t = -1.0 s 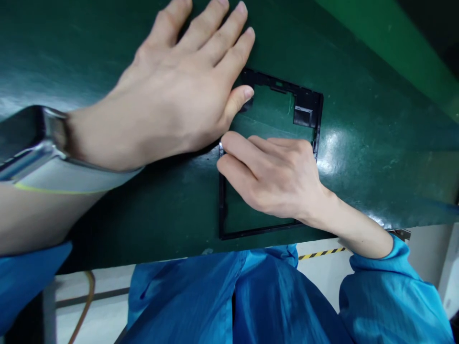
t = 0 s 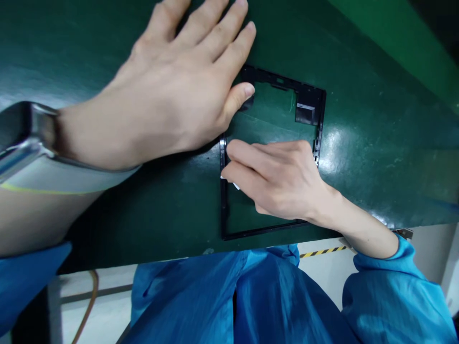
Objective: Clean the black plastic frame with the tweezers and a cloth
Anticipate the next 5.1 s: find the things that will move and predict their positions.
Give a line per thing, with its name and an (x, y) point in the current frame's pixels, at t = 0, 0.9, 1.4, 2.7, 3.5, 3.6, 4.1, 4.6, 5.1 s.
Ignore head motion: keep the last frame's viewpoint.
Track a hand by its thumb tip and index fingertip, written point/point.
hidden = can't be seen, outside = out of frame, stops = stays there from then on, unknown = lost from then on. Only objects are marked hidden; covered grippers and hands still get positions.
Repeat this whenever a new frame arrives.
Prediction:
left hand: (253, 86)/(257, 21) (256, 82)/(249, 19) (256, 82)/(251, 19) (252, 89)/(259, 14) (254, 91)/(254, 20) (253, 92)/(253, 20) (251, 92)/(264, 17) (249, 85)/(246, 11) (267, 70)/outside
right hand: (238, 158)/(243, 176) (231, 159)/(243, 185) (234, 159)/(246, 184) (238, 150)/(240, 177) (227, 175)/(247, 192) (228, 172)/(247, 191) (240, 151)/(251, 179) (218, 168)/(239, 190) (204, 166)/(231, 187)

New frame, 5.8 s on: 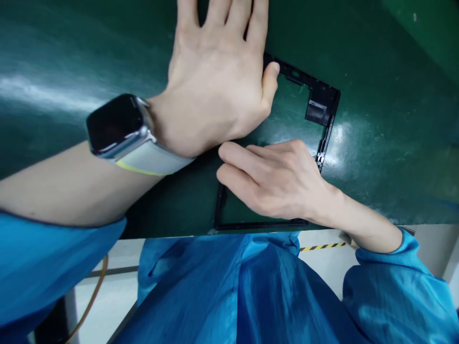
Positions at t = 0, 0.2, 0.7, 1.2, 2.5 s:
black plastic frame: (276, 145) (273, 150) (268, 155) (270, 157) (272, 153)
left hand: (279, 67)/outside (274, 70)/outside (271, 76)/outside (272, 75)/outside (271, 69)/outside
right hand: (230, 162)/(245, 176) (242, 154)/(225, 168) (227, 168)/(232, 187) (226, 176)/(236, 192) (228, 172)/(243, 193)

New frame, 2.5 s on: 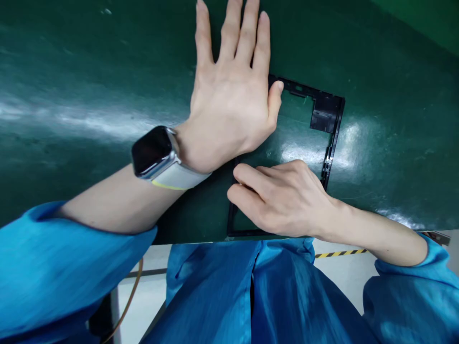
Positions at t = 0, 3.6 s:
black plastic frame: (283, 161) (280, 190)
right hand: (245, 181)/(258, 200) (248, 167)/(236, 175)

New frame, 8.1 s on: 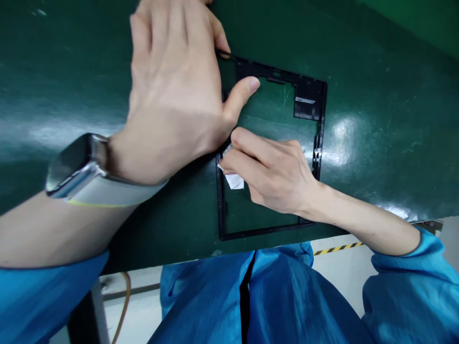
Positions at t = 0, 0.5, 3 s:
white cloth: (233, 175) (233, 176) (233, 186)
left hand: (249, 80)/(228, 54) (247, 82)/(227, 51) (254, 87)/(230, 37)
right hand: (239, 148)/(234, 167) (235, 156)/(229, 164) (246, 157)/(240, 174)

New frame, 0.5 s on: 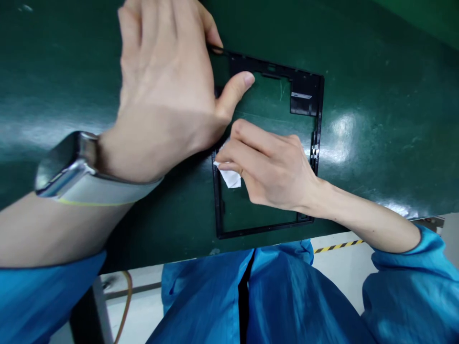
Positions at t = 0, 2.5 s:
white cloth: (229, 175) (229, 184)
left hand: (242, 79)/(221, 47) (248, 84)/(224, 32)
right hand: (231, 154)/(226, 162) (241, 154)/(237, 173)

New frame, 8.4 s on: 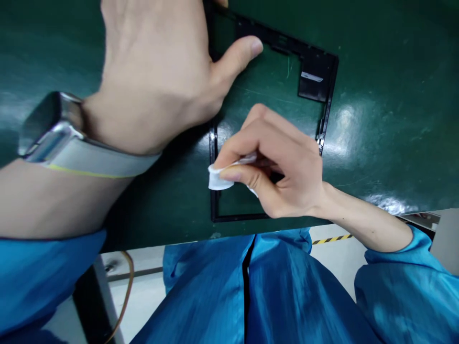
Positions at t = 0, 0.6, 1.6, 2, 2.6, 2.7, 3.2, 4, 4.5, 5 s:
white cloth: (222, 176) (225, 145) (226, 145) (226, 150) (178, 139) (188, 149) (144, 166) (185, 151) (196, 158) (239, 139)
metal tweezers: (247, 160) hidden hidden hidden (252, 108) (231, 131) (235, 176) (259, 151) (259, 157) hidden
right hand: (224, 159)/(220, 170) (217, 119)/(214, 132) (220, 121)/(225, 131) (218, 125)/(222, 135) (239, 112)/(220, 114) (232, 127)/(203, 119) (234, 179)/(165, 128) (239, 149)/(229, 152) (234, 154)/(192, 145) (200, 139)/(210, 151)

